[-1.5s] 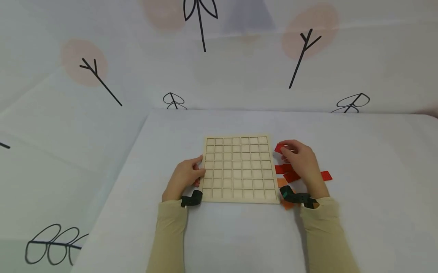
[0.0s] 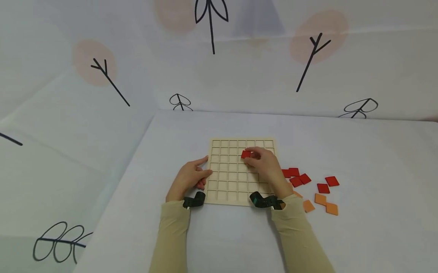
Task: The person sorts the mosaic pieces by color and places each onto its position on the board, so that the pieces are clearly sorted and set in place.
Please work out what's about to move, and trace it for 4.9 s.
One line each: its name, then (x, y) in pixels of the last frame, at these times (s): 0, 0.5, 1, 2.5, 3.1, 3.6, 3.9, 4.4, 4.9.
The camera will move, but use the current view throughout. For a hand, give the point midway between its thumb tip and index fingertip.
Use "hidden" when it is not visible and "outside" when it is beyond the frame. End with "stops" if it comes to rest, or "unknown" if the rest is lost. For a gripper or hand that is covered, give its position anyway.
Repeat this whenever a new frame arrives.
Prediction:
red square tile: (246, 155) (231, 155) (224, 156) (216, 158) stops
right hand: (251, 154) (238, 154) (231, 156) (224, 157) (223, 157) (224, 157) (225, 159) (233, 159) (245, 165)

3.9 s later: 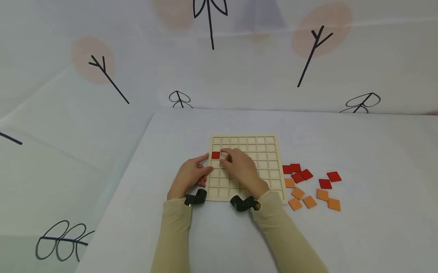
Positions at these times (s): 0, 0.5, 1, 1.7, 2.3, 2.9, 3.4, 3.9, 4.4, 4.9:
red square tile: (295, 168) (295, 168) (295, 168) hidden hidden (295, 167) (296, 167) (297, 162) (291, 159) (285, 158)
right hand: (226, 156) (234, 156) (247, 161) (279, 159) (295, 164) (302, 168) (303, 168) (304, 163) (300, 158) (292, 155)

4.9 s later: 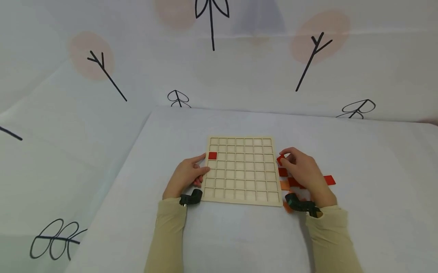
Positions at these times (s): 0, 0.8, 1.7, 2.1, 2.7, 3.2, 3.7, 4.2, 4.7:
red square tile: (281, 160) (256, 161) (244, 162) (239, 159) (232, 158) (227, 157) (225, 156) stops
right hand: (288, 157) (263, 162) (253, 161) (247, 159) (240, 158) (235, 156) (233, 155) stops

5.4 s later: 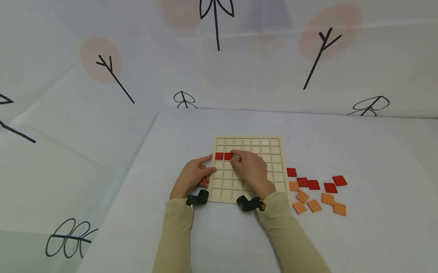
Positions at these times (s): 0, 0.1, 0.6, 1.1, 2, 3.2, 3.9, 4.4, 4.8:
right hand: (237, 156) (237, 156) (239, 157) (244, 157) (268, 158) (296, 165) (300, 173) (300, 170) (301, 166)

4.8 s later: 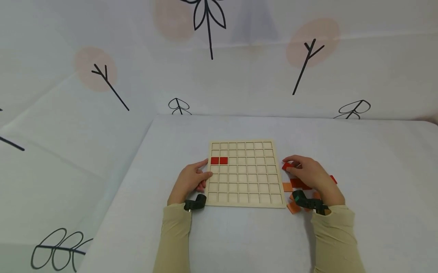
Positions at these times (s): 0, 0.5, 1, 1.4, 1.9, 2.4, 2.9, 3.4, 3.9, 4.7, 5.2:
red square tile: (287, 166) (284, 161) (276, 159) (270, 160) (262, 159) (253, 158) (245, 159) (240, 159) (236, 160) stops
right hand: (292, 167) (290, 160) (282, 158) (276, 159) (269, 159) (261, 157) (253, 159) (247, 158) (243, 159) stops

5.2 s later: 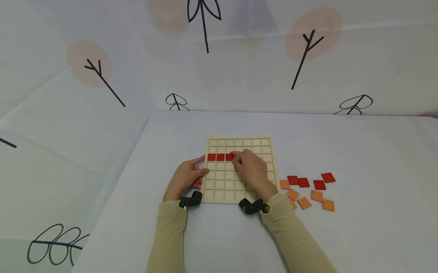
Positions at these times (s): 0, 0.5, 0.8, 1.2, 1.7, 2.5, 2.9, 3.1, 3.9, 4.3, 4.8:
right hand: (239, 158) (240, 158) (240, 158) (243, 161) (246, 165) (263, 172) (277, 175) (285, 173) (298, 179) stops

